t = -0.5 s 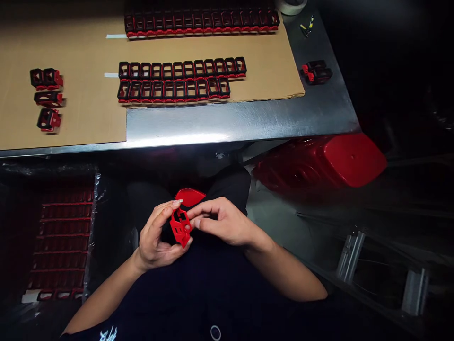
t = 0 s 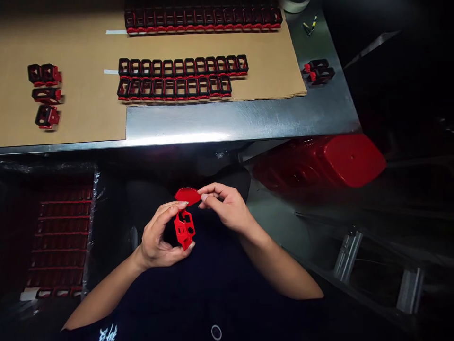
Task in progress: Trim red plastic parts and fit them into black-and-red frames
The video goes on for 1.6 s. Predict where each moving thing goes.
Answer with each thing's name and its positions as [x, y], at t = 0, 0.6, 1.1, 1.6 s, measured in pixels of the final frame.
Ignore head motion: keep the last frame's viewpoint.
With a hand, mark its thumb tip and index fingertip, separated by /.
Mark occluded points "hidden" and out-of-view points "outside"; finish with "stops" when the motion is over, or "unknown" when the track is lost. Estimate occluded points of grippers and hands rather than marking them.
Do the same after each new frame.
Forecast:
red and black plastic frame part: [184, 229] [182, 224] [180, 214] [181, 217]
left hand: [192, 240]/[178, 206] [189, 240]/[175, 200] [188, 236]/[172, 201] [176, 224]/[170, 214]
right hand: [201, 194]/[197, 196] [192, 231]/[185, 233] [182, 233]/[184, 223] [186, 225]/[182, 207]

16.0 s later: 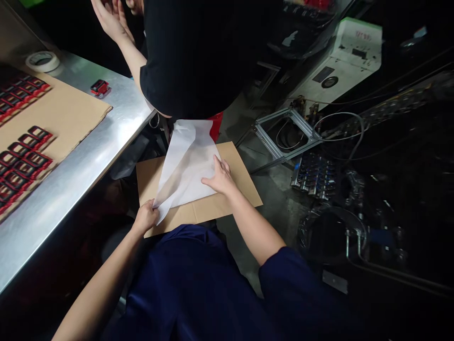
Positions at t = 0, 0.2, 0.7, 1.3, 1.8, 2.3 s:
white foam sheet: [188, 166] [191, 170] [191, 178] [204, 183] [195, 189] [203, 193]
brown cardboard sheet with printed text: [199, 189] [196, 192] [196, 194] [200, 190] [192, 197] [196, 200]
left hand: [161, 206]/[159, 206] [155, 199]/[152, 200] [142, 187]/[134, 183] [149, 206]/[147, 199] [145, 203]/[143, 196] [140, 211]/[141, 198]
right hand: [202, 183]/[211, 159] [205, 190]/[208, 174] [170, 225]/[171, 225] [152, 222]/[146, 218] [246, 187]/[248, 185] [251, 200]/[252, 200]

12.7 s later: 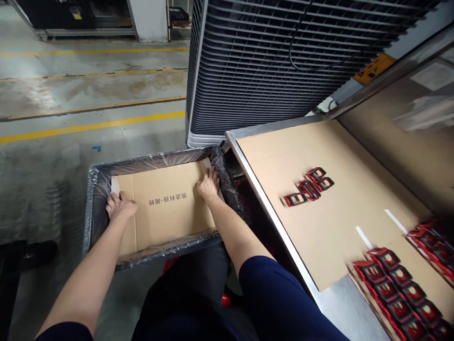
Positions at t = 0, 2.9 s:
brown cardboard sheet with printed text: [165, 207] [259, 274]
left hand: [133, 202]/[121, 194] outside
right hand: [202, 182]/[209, 169] outside

